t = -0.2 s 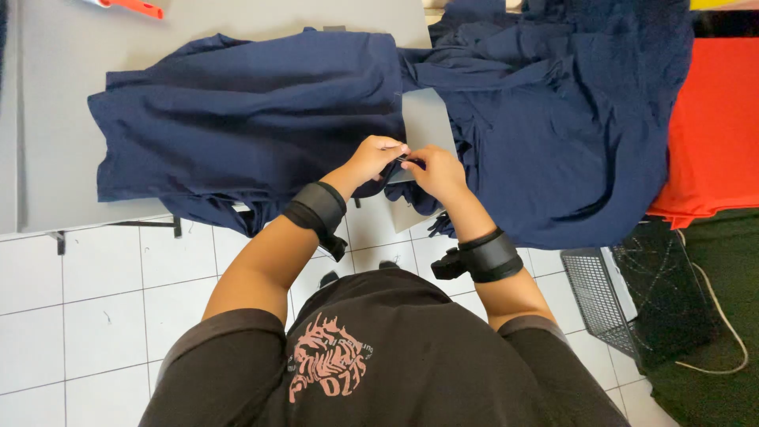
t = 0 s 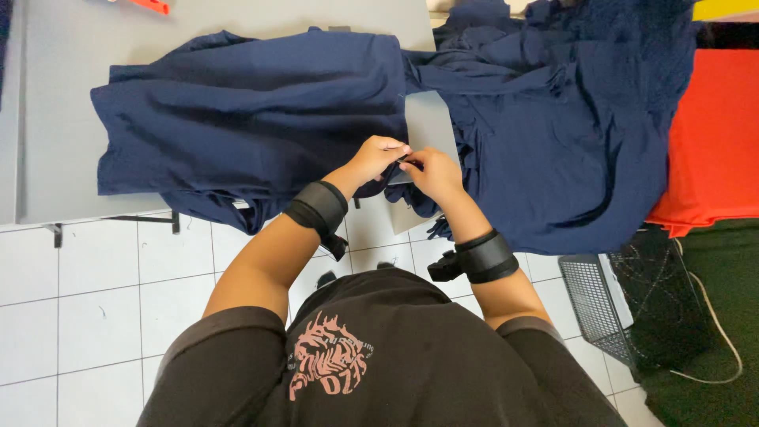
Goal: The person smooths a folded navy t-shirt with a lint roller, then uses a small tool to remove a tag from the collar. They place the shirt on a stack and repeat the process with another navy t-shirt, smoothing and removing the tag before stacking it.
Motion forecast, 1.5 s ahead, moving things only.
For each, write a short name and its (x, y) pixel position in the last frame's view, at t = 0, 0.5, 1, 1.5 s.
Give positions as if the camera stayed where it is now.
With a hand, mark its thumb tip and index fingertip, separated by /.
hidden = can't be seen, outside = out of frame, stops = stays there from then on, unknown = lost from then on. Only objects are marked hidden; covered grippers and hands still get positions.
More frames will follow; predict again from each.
navy t-shirt: (253, 121) (253, 114) (269, 127) (277, 122)
small dark snipping tool: (407, 161) (421, 162) (495, 168) (496, 170)
left hand: (408, 146)/(410, 152) (401, 151)/(404, 155) (368, 246)/(377, 232) (405, 117)/(397, 109)
right hand: (401, 166)/(409, 163) (410, 163)/(413, 158) (487, 161)/(488, 158) (495, 168)/(492, 163)

